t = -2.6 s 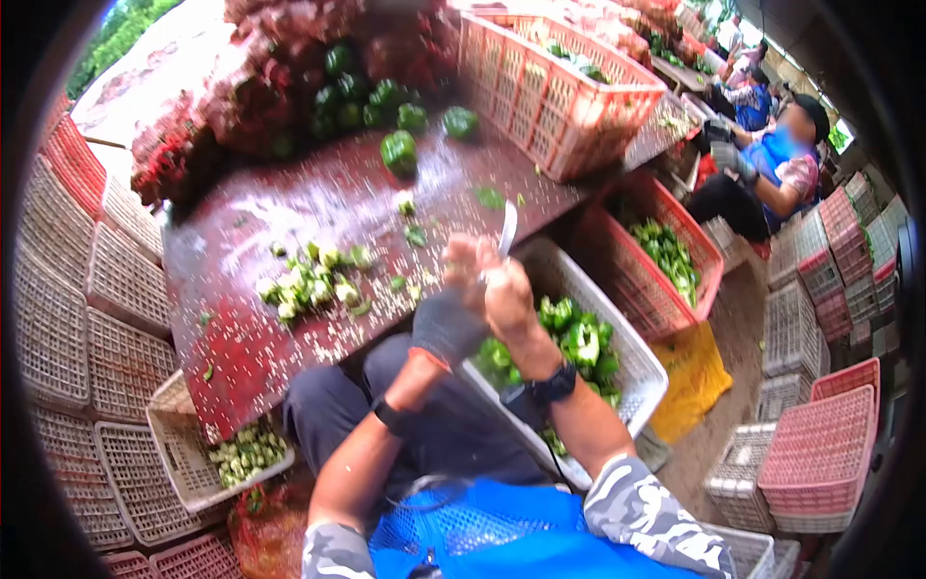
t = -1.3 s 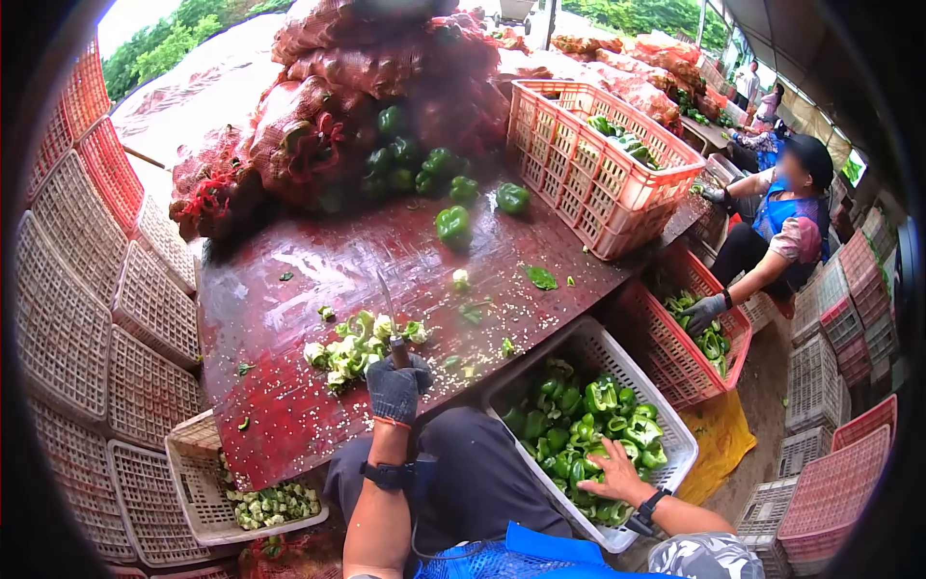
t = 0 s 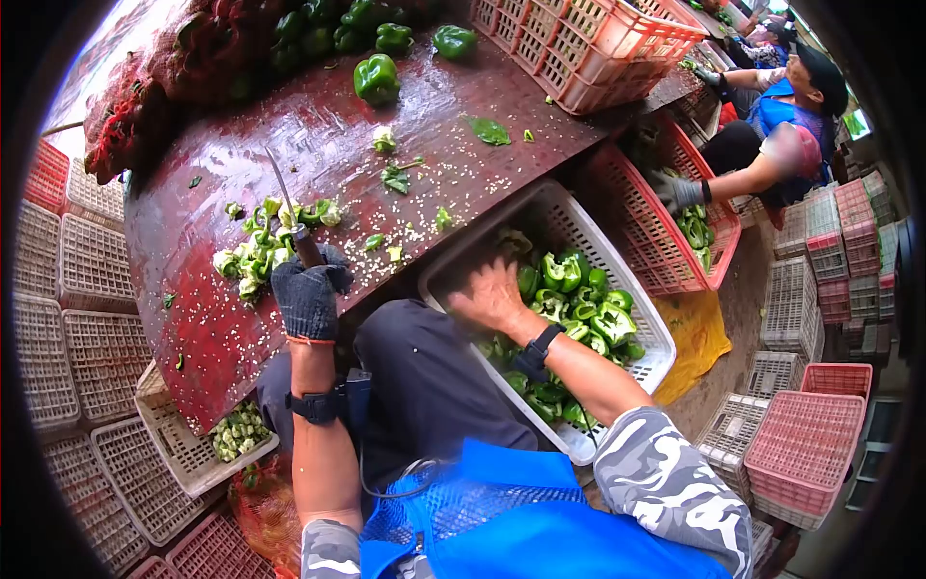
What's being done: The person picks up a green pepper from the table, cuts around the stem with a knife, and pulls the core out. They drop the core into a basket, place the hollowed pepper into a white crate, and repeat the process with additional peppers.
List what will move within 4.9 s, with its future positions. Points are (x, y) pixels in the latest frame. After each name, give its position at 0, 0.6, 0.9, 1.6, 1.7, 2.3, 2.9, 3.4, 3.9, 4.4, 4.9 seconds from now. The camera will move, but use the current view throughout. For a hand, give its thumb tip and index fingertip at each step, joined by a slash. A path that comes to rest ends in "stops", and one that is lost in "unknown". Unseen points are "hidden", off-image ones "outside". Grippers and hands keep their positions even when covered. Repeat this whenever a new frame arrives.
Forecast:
curved knife: (294, 217) (296, 242) (300, 220) (293, 208) (286, 210) (316, 213) (274, 249) (253, 226) (248, 224) (254, 234) (254, 230)
left hand: (336, 270)/(335, 262) (325, 266)/(324, 258) (331, 259)/(331, 254) (319, 271)/(323, 260) (314, 270)/(317, 260) (346, 266)/(349, 264) (309, 265)/(314, 267) (305, 275)/(314, 267) (300, 264)/(307, 256) (285, 255)/(312, 270) (310, 277)/(314, 271)
right hand: (452, 298)/(474, 279) (461, 311)/(464, 282) (468, 316)/(468, 277) (464, 319)/(466, 295) (465, 319)/(466, 296) (514, 261)/(531, 250) (506, 243)/(526, 231) (548, 272)/(557, 250) (540, 263)/(549, 256) (579, 340)/(598, 309) (582, 324)/(600, 315)

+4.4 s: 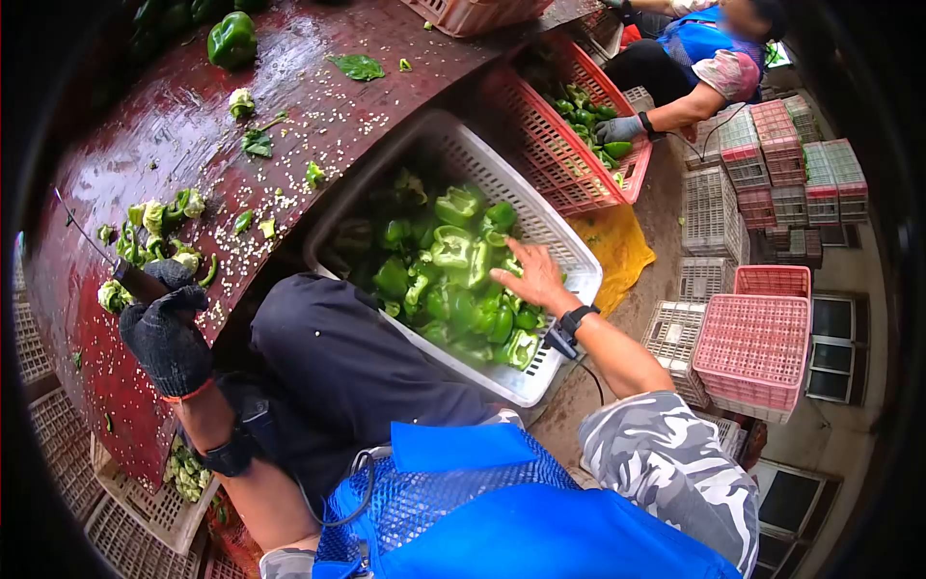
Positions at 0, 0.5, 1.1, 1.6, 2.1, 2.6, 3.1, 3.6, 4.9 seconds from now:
curved knife: (109, 261) (111, 254) (118, 244) (132, 255) (118, 248) (117, 267) (117, 258) (103, 270) (136, 272)
left hand: (142, 273)/(179, 278) (180, 286)/(182, 278) (186, 280)/(190, 277) (187, 285)/(187, 270) (179, 280)/(182, 273) (174, 292)/(178, 283) (173, 287)/(183, 276) (166, 295)/(169, 292) (175, 297)/(176, 276)
right hand: (495, 276)/(510, 239) (494, 258)/(512, 246) (501, 268)/(514, 245) (459, 235)/(479, 207) (477, 237)/(486, 214) (495, 278)/(525, 260) (496, 276)/(526, 263) (451, 345)/(437, 316) (454, 334)/(471, 312)

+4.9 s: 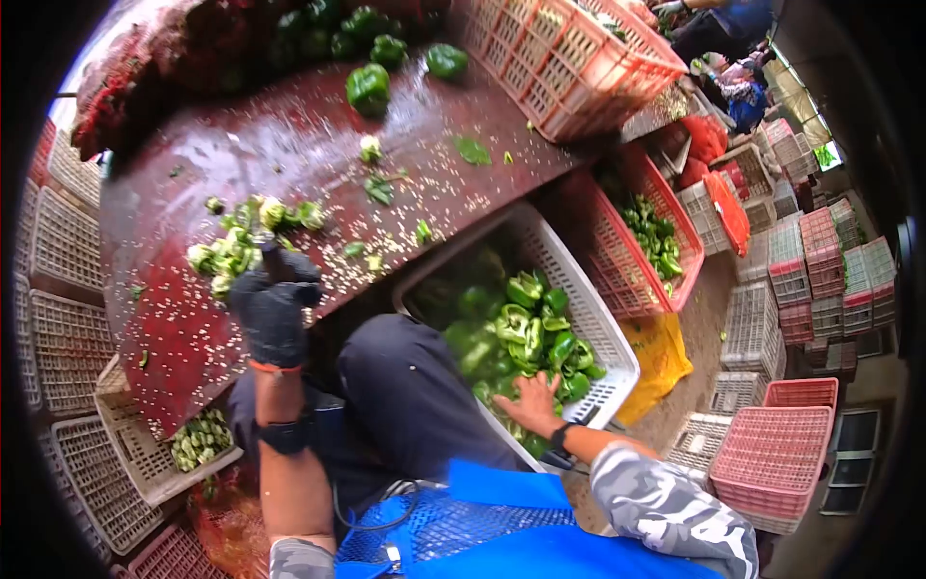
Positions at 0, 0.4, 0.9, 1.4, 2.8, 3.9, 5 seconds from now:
curved knife: (268, 246) (250, 227) (401, 224) (414, 121) (109, 347) (374, 13) (406, 18)
pile of pepper cores: (249, 240) (249, 240) (249, 240) (254, 241) (129, 434) hidden hidden
round dark green pepper: hidden hidden hidden hidden hidden (345, 17) (342, 67)
left hand: (296, 281)/(304, 266) (290, 290)/(292, 279) (392, 288)/(378, 292) (210, 255)/(208, 231) (108, 400)/(97, 369) (154, 371)/(145, 350) (181, 310)/(176, 288)
right hand: (499, 400)/(517, 385) (499, 337)/(526, 298) (451, 261)/(443, 237) (397, 144)/(398, 158) (135, 358)/(131, 346) (374, 35)/(378, 18) (405, 22)/(411, 23)

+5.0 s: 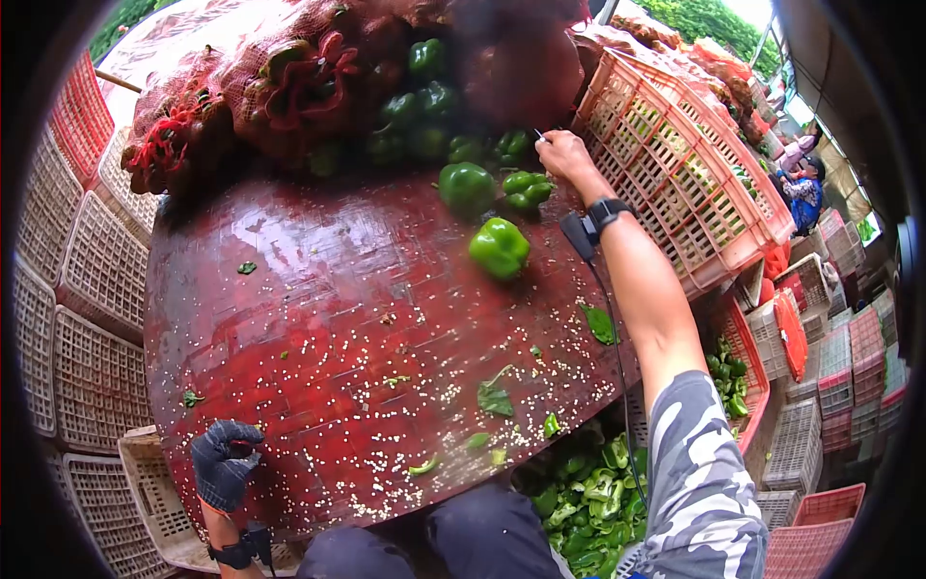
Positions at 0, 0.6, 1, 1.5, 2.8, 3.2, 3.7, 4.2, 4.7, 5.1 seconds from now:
curved knife: (540, 136) (581, 173) (574, 128) (599, 154) (485, 80) (471, 105) (561, 189) (458, 65) (522, 94) (505, 112)
small green pepper: (527, 190) (579, 288) (568, 314) stops
small dark green pepper: (514, 146) (546, 184) (484, 186) stops
large green pepper: (425, 58) (425, 58) (425, 58) (425, 58) (425, 58) (425, 58) (425, 58) (434, 98) (432, 163) (406, 192)
right hand: (540, 142)/(542, 143) (600, 189)/(595, 197) (573, 135)/(573, 141) (611, 171)/(609, 173) (485, 94)/(490, 97) (481, 127)/(485, 129) (582, 197)/(587, 198) (458, 75)/(470, 78) (537, 106)/(548, 120) (450, 124)/(453, 121)

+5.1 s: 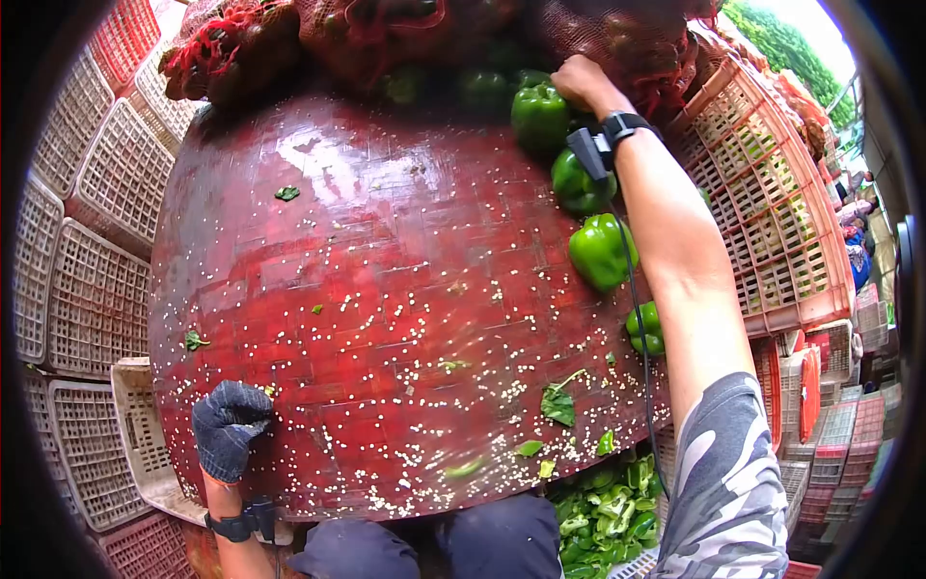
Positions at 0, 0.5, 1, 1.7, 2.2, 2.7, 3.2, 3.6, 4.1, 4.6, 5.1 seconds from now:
curved knife: (652, 85) (621, 99) hidden hidden (621, 84) (589, 109) (562, 50) (551, 61) (536, 41) (499, 105) (584, 175)
lobed green pepper: (483, 90) (483, 90) (437, 100) (393, 110) (393, 110) (414, 105) (448, 366) stops
long-stemmed green pepper: hidden hidden (486, 98) (495, 123) (495, 123) (495, 123) (495, 123) (495, 123) (495, 123) (507, 189) (537, 312)
glossy green pepper: hidden (564, 112) (564, 165) (561, 235) stops
small green pepper: (402, 85) (402, 85) (402, 85) (402, 85) (402, 85) (402, 85) (402, 85) (424, 87) (451, 91) (480, 146) (506, 252)
dark green pepper: hidden hidden hidden hidden hidden hidden hidden hidden (515, 95) (507, 151) (535, 201)
left hand: (265, 425)/(258, 405) (265, 423)/(260, 404) (264, 426)/(258, 406) (261, 370)/(265, 346) (300, 197)/(309, 160) (411, 116)/(411, 92) (434, 154)/(441, 109) (385, 129)/(398, 119) (436, 109)/(437, 104) (485, 159)/(492, 132) (503, 292)/(512, 225)
right hand: (557, 81)/(559, 78) (648, 110)/(658, 128) (557, 106)/(570, 118) (599, 106)/(594, 102) (629, 98)/(632, 98) (606, 114)/(617, 132) (577, 63)/(579, 72) (557, 82)/(563, 83) (538, 65)/(547, 59) (521, 126)/(516, 116) (608, 227)/(599, 204)

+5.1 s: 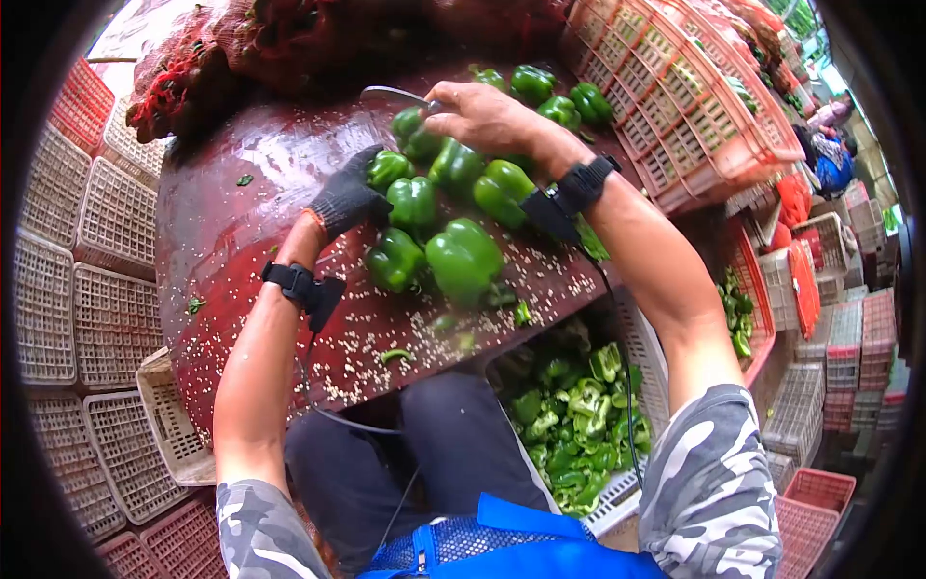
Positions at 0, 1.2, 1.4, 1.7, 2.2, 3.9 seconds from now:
curved knife: (402, 96) (522, 284) (507, 273) (478, 276) (489, 301) (577, 360)
large green pepper: (463, 261) (464, 272) (460, 271) (431, 266) (442, 274) (441, 296)
long-stemmed green pepper: (411, 203) (426, 219) stops
small green pepper: (386, 169) (393, 196) stops
left hand: (388, 197)/(388, 150) (478, 308)/(469, 254) (478, 313)/(456, 250) (447, 291)/(415, 260) (450, 306)/(412, 261) (452, 338)/(458, 292)
right hand: (429, 122)/(428, 111) (505, 324)/(511, 293) (480, 316)/(491, 282) (454, 332)/(466, 288) (488, 340)/(489, 341) (548, 429)/(575, 330)

